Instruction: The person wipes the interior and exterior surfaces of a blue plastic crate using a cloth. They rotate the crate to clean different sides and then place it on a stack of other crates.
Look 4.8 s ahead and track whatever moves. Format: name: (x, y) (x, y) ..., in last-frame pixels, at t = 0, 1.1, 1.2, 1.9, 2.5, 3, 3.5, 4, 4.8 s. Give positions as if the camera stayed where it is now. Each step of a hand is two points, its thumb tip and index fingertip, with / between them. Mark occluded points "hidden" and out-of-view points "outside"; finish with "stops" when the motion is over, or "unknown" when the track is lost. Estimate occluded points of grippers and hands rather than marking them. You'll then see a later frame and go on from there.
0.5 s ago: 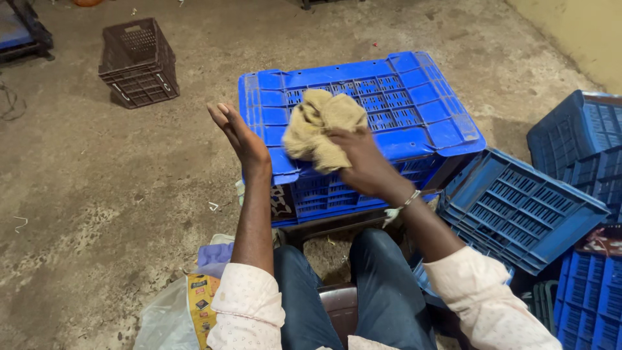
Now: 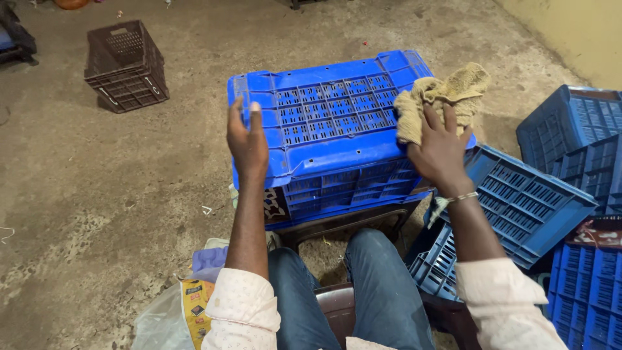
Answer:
beige cloth: (437, 103) (362, 57) (302, 57) (404, 53) (269, 68) (285, 119) (282, 149) (396, 132) (281, 156)
left hand: (256, 104)/(240, 96) (281, 114)/(271, 104) (280, 114)/(270, 103) (272, 111)/(263, 100) (221, 106)/(214, 98) (193, 123)/(202, 104) (207, 111)/(214, 97) (220, 105)/(229, 92) (208, 110)/(221, 96)
right hand: (412, 145)/(423, 110) (318, 48)/(333, 35) (279, 54)/(277, 34) (381, 57)/(394, 42) (234, 90)/(239, 55) (301, 168)/(267, 143) (291, 188)/(258, 152) (435, 159)/(426, 146) (293, 208)/(263, 153)

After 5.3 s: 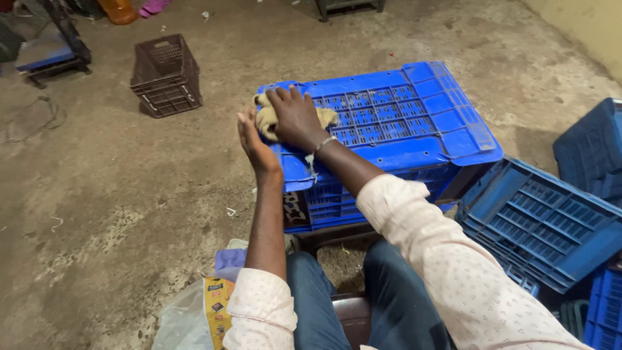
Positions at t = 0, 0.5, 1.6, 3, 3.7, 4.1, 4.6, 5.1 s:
beige cloth: (284, 117) (296, 90) (324, 83) (415, 75) (445, 132) (365, 152) (406, 140) (346, 158)
left hand: (240, 117)/(248, 103) (264, 113)/(265, 105) (275, 112)/(270, 102) (281, 117)/(277, 107) (284, 118)/(281, 108) (284, 118)/(280, 109) (274, 113)/(279, 109) (264, 112)/(278, 107)
right hand: (276, 122)/(270, 89) (304, 95)/(286, 74) (316, 93)/(305, 79) (419, 77)/(412, 55) (427, 139)/(427, 116) (367, 170)/(348, 149) (383, 160)/(386, 135) (336, 193)/(323, 169)

